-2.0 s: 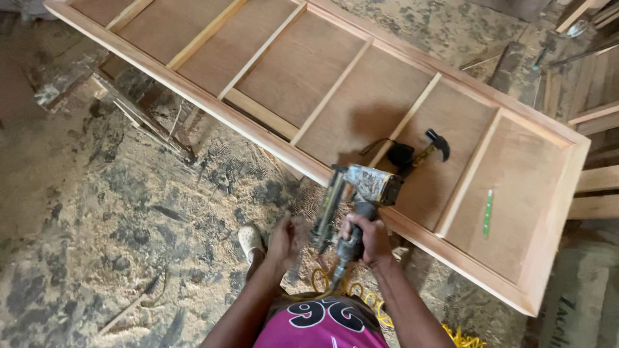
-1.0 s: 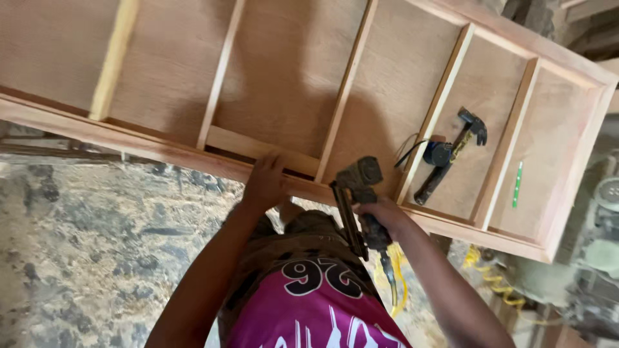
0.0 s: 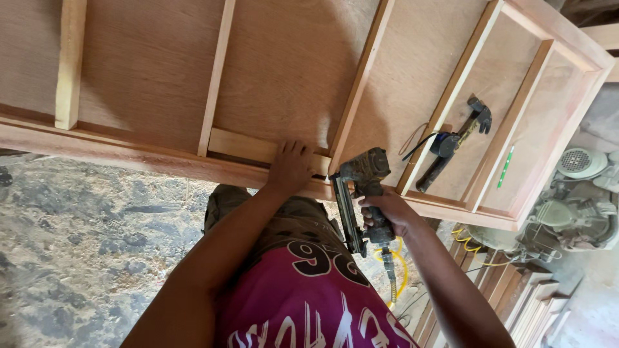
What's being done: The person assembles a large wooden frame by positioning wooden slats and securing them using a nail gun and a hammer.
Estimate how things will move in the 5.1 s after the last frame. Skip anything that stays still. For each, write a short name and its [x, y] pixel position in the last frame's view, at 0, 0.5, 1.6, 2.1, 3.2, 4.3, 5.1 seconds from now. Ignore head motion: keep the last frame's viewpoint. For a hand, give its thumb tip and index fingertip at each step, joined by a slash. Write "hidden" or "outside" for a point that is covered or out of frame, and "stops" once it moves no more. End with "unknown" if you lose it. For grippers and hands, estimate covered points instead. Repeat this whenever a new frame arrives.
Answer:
pneumatic nail gun: [364, 193] [365, 193] [355, 196] [359, 194] [368, 193] [358, 191] [351, 192]
left hand: [314, 173]/[310, 151] [313, 174]/[309, 151] [330, 205]/[332, 212] [337, 205]/[337, 212] [351, 208]/[349, 216] [285, 139]/[276, 132] [283, 120]/[276, 98]
right hand: [361, 203]/[360, 200] [364, 204]/[360, 200] [365, 197]/[366, 204] [369, 195]/[364, 199] [374, 198]/[374, 198] [365, 197]/[365, 206] [362, 196]/[348, 192]

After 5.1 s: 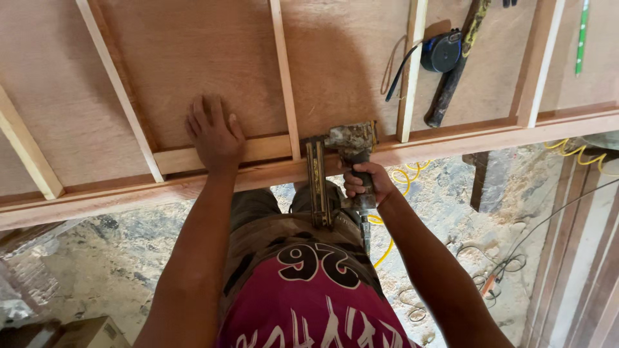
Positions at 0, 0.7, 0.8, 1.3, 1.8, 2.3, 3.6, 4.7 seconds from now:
pneumatic nail gun: [344, 164] [344, 164] [344, 165] [347, 169] [336, 170] [336, 172] [295, 183] [322, 175]
left hand: [232, 115]/[215, 95] [232, 115]/[214, 96] [232, 115]/[214, 95] [234, 116]/[217, 97] [237, 117]/[216, 98] [236, 116]/[216, 97] [239, 120]/[219, 98] [255, 175]/[257, 148]
right hand: [358, 166]/[342, 166] [358, 166]/[343, 166] [358, 166]/[345, 167] [357, 180]/[355, 182] [337, 187]/[327, 174] [336, 191]/[326, 178] [304, 212]/[310, 186] [317, 203]/[338, 182]

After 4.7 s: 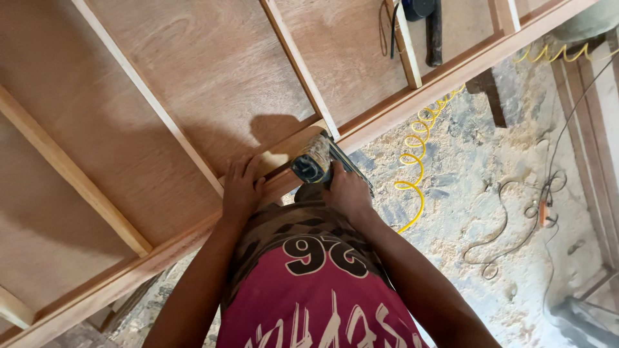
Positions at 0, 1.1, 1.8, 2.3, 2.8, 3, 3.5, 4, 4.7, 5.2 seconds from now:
pneumatic nail gun: [321, 162] [325, 158] [246, 161] [242, 159] [243, 157] [242, 157] [243, 155] [245, 158] [243, 159] [232, 151]
left hand: [263, 180]/[258, 155] [266, 180]/[255, 157] [253, 196]/[257, 194] [256, 186]/[264, 187] [254, 186]/[264, 191] [254, 185]/[264, 191] [254, 183]/[266, 191] [258, 188]/[270, 194] [259, 187]/[271, 193] [267, 174]/[280, 180]
right hand: [324, 188]/[338, 165] [327, 178]/[338, 163] [250, 182]/[255, 183] [240, 180]/[235, 177] [241, 179]/[234, 175] [240, 178]/[243, 178] [239, 175]/[245, 177] [240, 180]/[238, 176] [238, 183]/[240, 181] [224, 176]/[229, 172]

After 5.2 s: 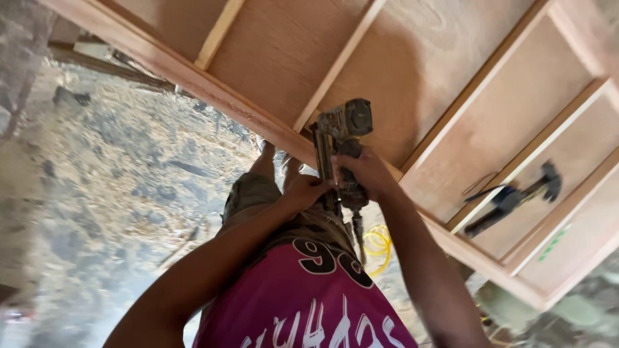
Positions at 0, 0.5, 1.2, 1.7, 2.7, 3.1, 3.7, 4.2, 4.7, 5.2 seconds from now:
pneumatic nail gun: [341, 145] [332, 128] [339, 135] [341, 140] [330, 122] [324, 121] [325, 122] [342, 118] [342, 121] [330, 113]
left hand: [334, 181]/[327, 191] [350, 158]/[354, 178] [350, 172]/[347, 191] [343, 177]/[342, 191] [346, 158]/[350, 178] [348, 152]/[358, 172] [348, 152]/[360, 170] [361, 155]/[364, 174] [360, 159]/[366, 175] [361, 146]/[376, 159]
right hand: [335, 158]/[335, 157] [317, 133]/[325, 137] [332, 147]/[330, 145] [335, 150]/[333, 150] [311, 121]/[322, 129] [305, 119]/[322, 129] [306, 122]/[322, 131] [327, 120]/[336, 126] [323, 126]/[332, 131] [310, 121]/[326, 124]

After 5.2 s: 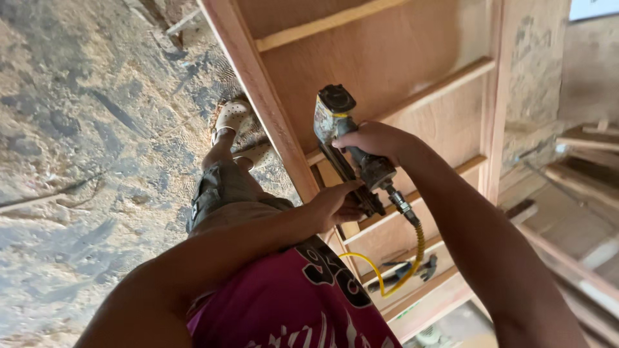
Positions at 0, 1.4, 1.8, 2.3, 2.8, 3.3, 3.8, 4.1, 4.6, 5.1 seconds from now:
pneumatic nail gun: [348, 143] [350, 161] [345, 229] [303, 286] [278, 277] [249, 255] [269, 254] [281, 246] [305, 219] [298, 203]
long yellowish wooden slat: [334, 20] [334, 20] [334, 20] [334, 20] [334, 20] [427, 97] [410, 102] [410, 102] [409, 99] [399, 102]
left hand: [359, 181]/[364, 196] [338, 195]/[327, 206] [276, 161]/[273, 166] [298, 156]/[289, 153] [313, 103]/[312, 86] [332, 89]/[328, 69] [322, 101]/[317, 85] [319, 108]/[312, 94] [308, 121]/[309, 103] [311, 120]/[308, 106]
right hand: [337, 145]/[345, 152] [348, 181]/[345, 175] [332, 239]/[333, 234] [295, 281]/[294, 281] [256, 277]/[252, 280] [227, 262]/[231, 265] [247, 266]/[246, 267] [261, 258]/[259, 260] [288, 234]/[288, 231] [291, 214]/[288, 199]

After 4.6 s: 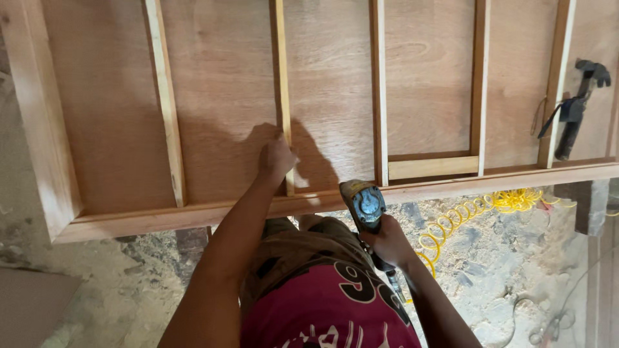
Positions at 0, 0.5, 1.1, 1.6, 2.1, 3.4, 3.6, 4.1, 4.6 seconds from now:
pneumatic nail gun: [366, 213] [342, 211] [326, 199] [335, 201] [332, 200] [331, 196] [332, 196] [324, 190] [277, 180]
long yellowish wooden slat: [282, 82] [286, 88] [292, 87] [290, 88] [294, 89] [275, 91] stops
left hand: [296, 152]/[285, 142] [297, 149]/[288, 143] [301, 150]/[291, 143] [299, 150]/[291, 145] [302, 150]/[292, 143] [318, 226]/[323, 228] [318, 226]/[323, 230] [331, 212]/[336, 215] [300, 188]/[314, 193]
right hand: [363, 237]/[364, 233] [342, 226]/[336, 215] [322, 211]/[322, 211] [332, 210]/[330, 209] [330, 210]/[329, 209] [337, 195]/[334, 197] [338, 194]/[338, 197] [322, 195]/[323, 199] [257, 189]/[274, 189]

